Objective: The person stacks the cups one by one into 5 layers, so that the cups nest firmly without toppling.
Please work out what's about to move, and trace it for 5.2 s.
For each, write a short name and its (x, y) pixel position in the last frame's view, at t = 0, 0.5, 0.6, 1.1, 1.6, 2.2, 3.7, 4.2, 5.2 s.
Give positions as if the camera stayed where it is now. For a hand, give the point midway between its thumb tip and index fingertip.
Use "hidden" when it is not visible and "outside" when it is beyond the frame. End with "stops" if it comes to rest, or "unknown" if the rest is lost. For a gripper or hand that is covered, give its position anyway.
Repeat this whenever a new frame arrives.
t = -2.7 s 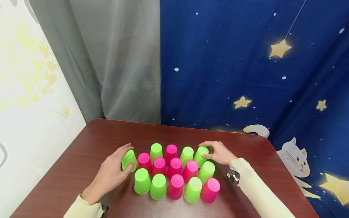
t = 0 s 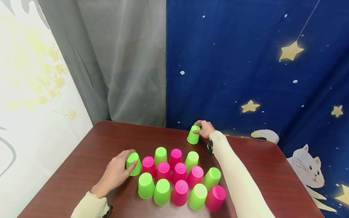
green plastic cup: (134, 163) (134, 163) (134, 163) (134, 163) (134, 163) (134, 161) (160, 137) (168, 133) (177, 131)
left hand: (132, 157) (132, 157) (133, 157) (132, 157) (131, 158) (133, 157) (159, 133) (167, 128) (176, 126)
right hand: (191, 129) (189, 127) (189, 127) (192, 125) (201, 130) (202, 149) (211, 173) stops

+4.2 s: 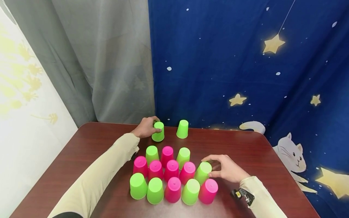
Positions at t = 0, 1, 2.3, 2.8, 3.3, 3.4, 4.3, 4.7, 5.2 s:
green plastic cup: (158, 131) (167, 128) stops
green plastic cup: (203, 173) (203, 172) (203, 172) (202, 169) (201, 164) (201, 162) (198, 140) (197, 134) (196, 132)
left hand: (157, 126) (166, 123) (166, 121) (154, 124) (140, 142) (137, 145) (130, 168) (134, 178) (135, 181)
right hand: (201, 170) (201, 170) (200, 170) (200, 166) (199, 160) (199, 158) (196, 136) (195, 129) (196, 126)

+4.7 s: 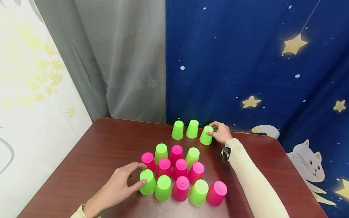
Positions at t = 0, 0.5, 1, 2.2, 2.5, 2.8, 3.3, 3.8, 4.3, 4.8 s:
green plastic cup: (148, 182) (148, 182) (148, 182) (136, 182) (130, 180) (125, 174) (131, 155) (143, 141) (155, 137) (159, 132)
left hand: (143, 175) (145, 178) (145, 178) (133, 179) (127, 178) (122, 170) (127, 151) (139, 136) (151, 132) (156, 127)
right hand: (205, 130) (206, 127) (206, 126) (212, 123) (212, 124) (207, 140) (209, 172) (214, 186) (217, 191) (215, 190)

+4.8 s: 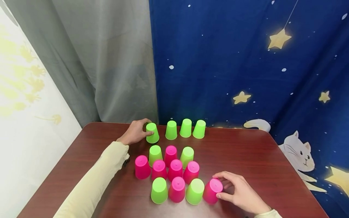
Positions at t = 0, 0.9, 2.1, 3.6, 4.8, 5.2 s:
pink plastic cup: (213, 191) (213, 191) (214, 192) (213, 181) (211, 149) (211, 140)
left hand: (149, 128) (154, 126) (155, 126) (139, 142) (141, 164) (141, 164)
right hand: (211, 188) (211, 188) (211, 189) (211, 176) (210, 143) (211, 134)

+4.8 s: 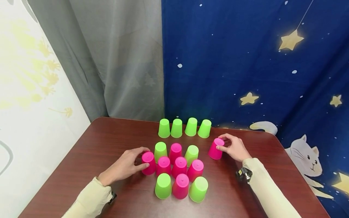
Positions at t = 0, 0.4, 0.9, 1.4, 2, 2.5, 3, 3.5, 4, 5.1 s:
pink plastic cup: (216, 149) (217, 140) (217, 135) (217, 133) stops
pink plastic cup: (149, 163) (149, 163) (149, 163) (149, 164) (149, 164) (148, 164) (144, 160) (142, 153) (145, 144) (150, 133)
left hand: (146, 160) (146, 160) (146, 160) (147, 161) (146, 161) (146, 161) (141, 156) (139, 150) (142, 140) (147, 128)
right hand: (215, 143) (216, 134) (217, 129) (217, 127) (216, 126) (220, 125) (216, 131) (205, 148) (200, 165) (200, 185)

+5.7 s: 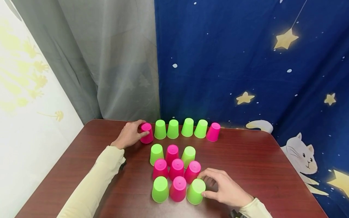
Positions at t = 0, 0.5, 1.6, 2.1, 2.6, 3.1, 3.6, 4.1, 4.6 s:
pink plastic cup: (147, 133) (148, 125) (166, 116) stops
green plastic cup: (196, 191) (196, 191) (196, 192) (197, 193) (197, 193) (197, 193) (197, 192) (201, 189) (208, 179)
left hand: (144, 128) (145, 120) (163, 110) (164, 111) (163, 110) (159, 111) (149, 124) (147, 145) (149, 165)
right hand: (196, 189) (195, 189) (194, 189) (195, 190) (194, 190) (193, 189) (194, 189) (199, 185) (206, 175)

